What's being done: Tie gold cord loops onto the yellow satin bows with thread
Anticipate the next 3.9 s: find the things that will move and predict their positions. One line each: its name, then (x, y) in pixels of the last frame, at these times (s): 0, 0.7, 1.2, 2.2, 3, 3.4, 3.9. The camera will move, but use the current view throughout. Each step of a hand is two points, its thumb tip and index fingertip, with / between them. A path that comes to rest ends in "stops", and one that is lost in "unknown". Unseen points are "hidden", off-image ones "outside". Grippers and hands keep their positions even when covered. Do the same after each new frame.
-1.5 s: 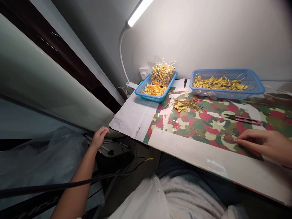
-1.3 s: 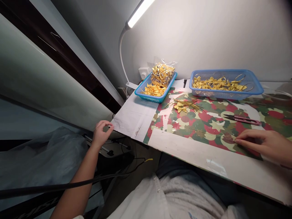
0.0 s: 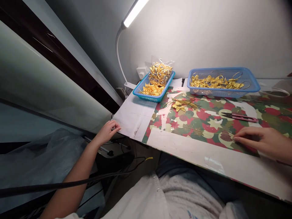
left hand: (122, 127)/(118, 131) (115, 133)/(111, 136) (112, 135)/(111, 139) (113, 128)/(112, 131) (142, 116)/(141, 117) (140, 114)/(138, 116) (133, 112)/(131, 114)

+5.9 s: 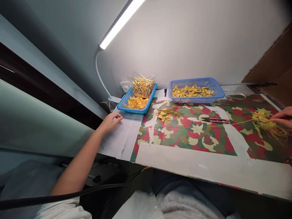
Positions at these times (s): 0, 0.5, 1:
left hand: (124, 118)/(122, 121) (148, 144)/(153, 141) (219, 117)/(234, 114)

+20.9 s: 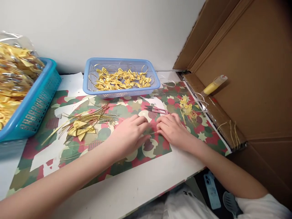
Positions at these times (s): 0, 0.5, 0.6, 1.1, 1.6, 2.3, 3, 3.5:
pink-handled thread snips: (156, 110) (156, 110) (156, 110) (165, 110) (155, 128) (155, 128) (161, 116) (158, 111)
short piece of yellow thread: (154, 133) (153, 124) (152, 124) (149, 121) (143, 119) (147, 121) (148, 122) (155, 136)
left hand: (150, 135)/(150, 129) (153, 125)/(151, 135) (152, 124)/(151, 135) (147, 119)/(149, 129) (143, 119)/(146, 127) (146, 122)/(150, 129) (147, 122)/(150, 129) (151, 136)/(155, 143)
right hand: (157, 129)/(159, 131) (160, 111)/(158, 107) (158, 112)/(158, 107) (166, 109)/(162, 112) (155, 124)/(153, 135) (155, 124)/(154, 135) (162, 115)/(158, 122) (156, 116)/(154, 109)

